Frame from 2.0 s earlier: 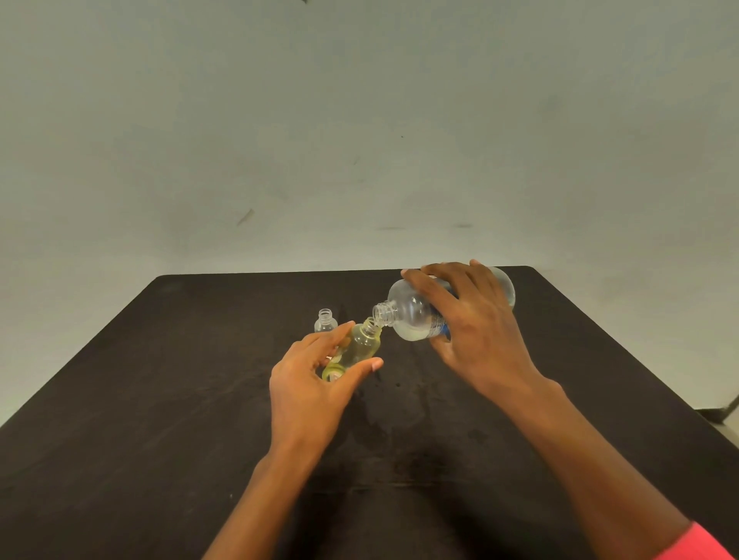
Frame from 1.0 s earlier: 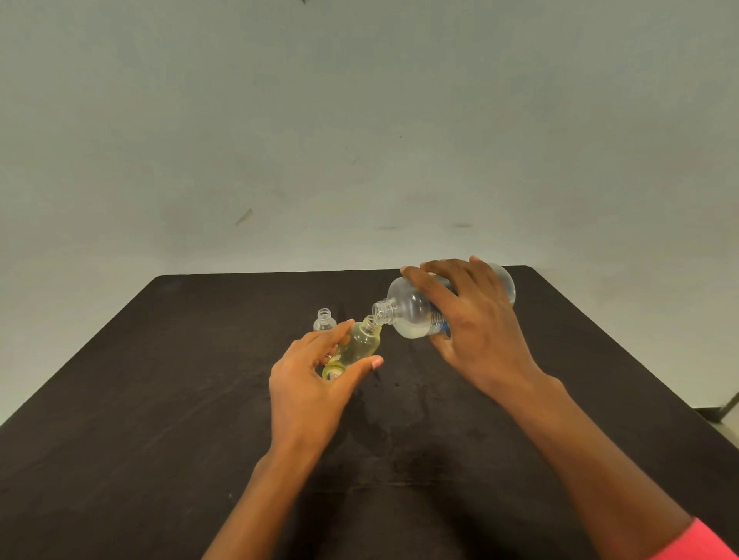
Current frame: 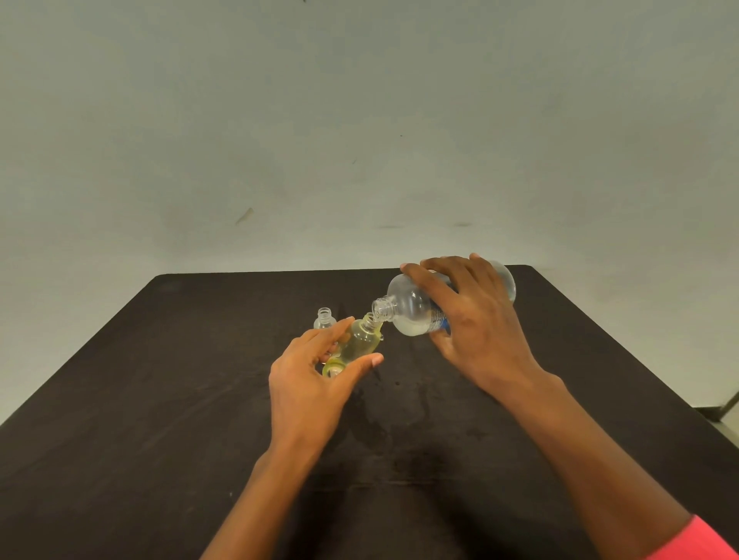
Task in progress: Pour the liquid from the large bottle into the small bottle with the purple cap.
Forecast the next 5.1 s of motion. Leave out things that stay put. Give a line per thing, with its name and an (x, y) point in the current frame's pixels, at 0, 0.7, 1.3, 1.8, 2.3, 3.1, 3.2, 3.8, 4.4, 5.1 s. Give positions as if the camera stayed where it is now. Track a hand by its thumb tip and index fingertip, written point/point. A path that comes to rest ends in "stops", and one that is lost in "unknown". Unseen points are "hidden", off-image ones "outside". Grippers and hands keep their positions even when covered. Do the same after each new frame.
large clear bottle with blue label: (448, 298) (430, 312) (435, 309) (442, 301) (447, 300) (449, 298) (449, 298) (448, 298) (452, 297) (454, 295)
right hand: (430, 327)/(411, 264) (418, 341)/(411, 273) (417, 338)/(407, 271) (427, 331)/(407, 266) (433, 331)/(410, 267) (437, 329)/(409, 268) (437, 329)/(409, 268) (437, 329)/(410, 267) stops

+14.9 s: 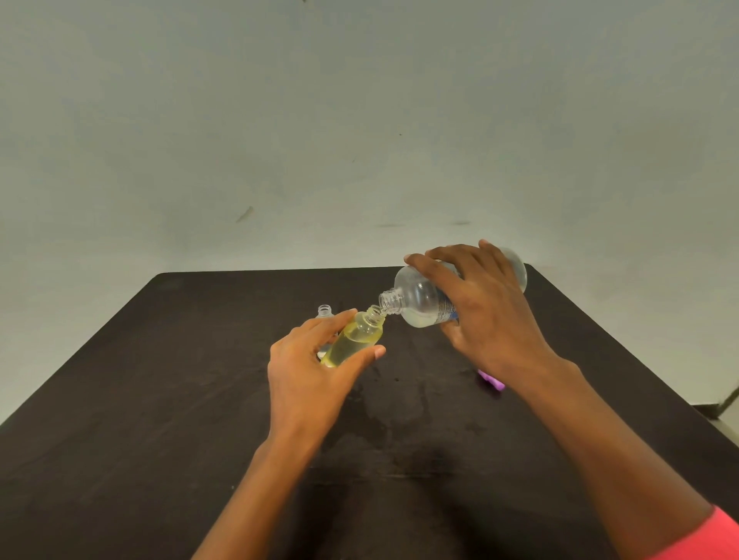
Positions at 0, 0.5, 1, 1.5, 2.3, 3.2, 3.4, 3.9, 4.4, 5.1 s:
large clear bottle with blue label: (456, 288) (452, 288) (449, 287) (451, 287) (450, 286) (447, 294) (443, 303) (416, 341) (429, 337) (428, 338)
small yellow-tinted bottle: (354, 338) (351, 340) (348, 339) (349, 338) (347, 339) (348, 342) (348, 343) (344, 362) (281, 352) (275, 360)
left hand: (384, 347)/(360, 309) (382, 349)/(358, 310) (379, 350)/(355, 310) (380, 348)/(355, 308) (380, 348)/(354, 307) (378, 351)/(353, 311) (377, 354)/(355, 316) (367, 367)/(345, 336) (296, 348)/(276, 334) (290, 354)/(265, 342)
right hand: (444, 317)/(414, 257) (443, 318)/(410, 259) (442, 319)/(408, 259) (442, 318)/(410, 257) (443, 319)/(408, 257) (438, 323)/(407, 263) (433, 333)/(409, 269) (393, 361)/(413, 306) (403, 347)/(437, 305) (479, 372)/(479, 353)

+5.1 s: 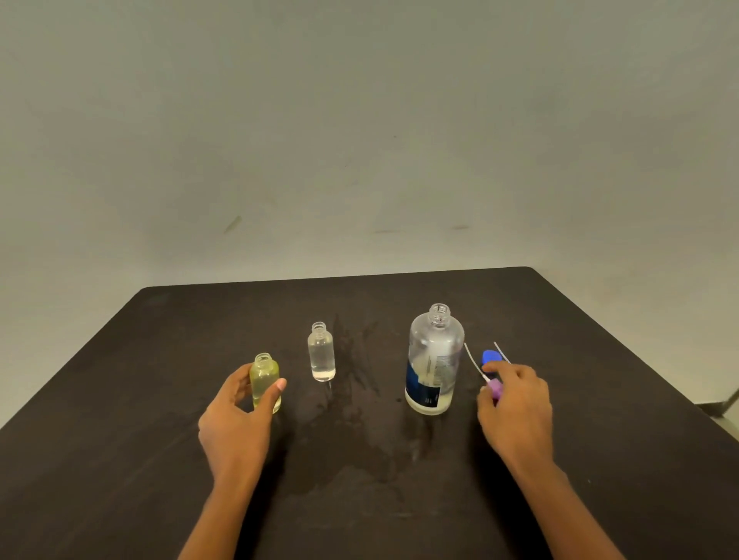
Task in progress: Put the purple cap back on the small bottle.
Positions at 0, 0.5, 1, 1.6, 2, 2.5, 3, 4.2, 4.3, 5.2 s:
small yellow-tinted bottle: (266, 384) (267, 383) (273, 384) (283, 382) (298, 392) (302, 390) (302, 394) (289, 392) stops
purple spray cap: (494, 387) (512, 331) (347, 358) (340, 366) (319, 379) (322, 374) (328, 373) (310, 382) (311, 385) (313, 376)
left hand: (282, 377)/(255, 364) (284, 381)/(259, 360) (296, 386)/(271, 356) (302, 395)/(282, 362) (316, 407)/(300, 368) (322, 397)/(303, 367) (324, 403)/(307, 372) (310, 410)/(310, 366) (310, 411)/(310, 364) (309, 402)/(305, 357)
right hand: (487, 389)/(486, 367) (501, 321)/(519, 304) (345, 368)/(337, 338) (337, 371)/(326, 349) (314, 383)/(305, 356) (300, 352)/(333, 364) (305, 377)/(323, 365) (299, 362)/(319, 362) (301, 358)/(328, 378) (297, 381)/(300, 354)

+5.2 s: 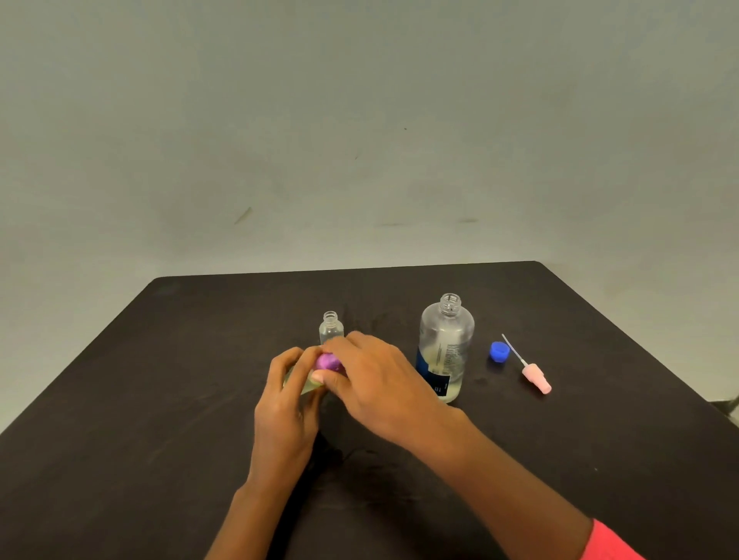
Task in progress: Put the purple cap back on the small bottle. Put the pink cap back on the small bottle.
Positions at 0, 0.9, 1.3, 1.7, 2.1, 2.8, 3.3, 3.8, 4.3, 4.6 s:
small yellow-tinted bottle: (304, 379) (300, 378) (305, 379) (309, 381) (305, 379) (265, 378) stops
small clear bottle: (331, 333) (331, 333) (331, 333) (331, 333) (331, 333) (331, 333) (331, 333) (331, 333) (337, 341) (332, 354)
purple spray cap: (328, 363) (324, 362) (331, 360) (329, 368) (328, 360) (264, 346) (255, 348) stops
pink spray cap: (536, 376) (536, 376) (536, 376) (536, 376) (536, 376) (536, 376) (531, 373) (527, 371) (526, 372) (547, 320)
left hand: (322, 389)/(319, 345) (321, 393)/(314, 345) (325, 392)/(319, 346) (326, 398)/(319, 350) (324, 394)/(314, 350) (285, 367)/(257, 342) (284, 368)/(251, 346) (345, 355)/(314, 314) (344, 345)/(336, 328) (342, 358)/(320, 333)
right hand: (312, 366)/(315, 342) (312, 362)/(317, 344) (320, 363)/(318, 334) (321, 341)/(350, 376) (319, 362)/(324, 344) (461, 305)/(457, 309) (513, 370)/(534, 352) (524, 374)/(533, 353) (526, 373)/(534, 350) (536, 314)/(556, 294)

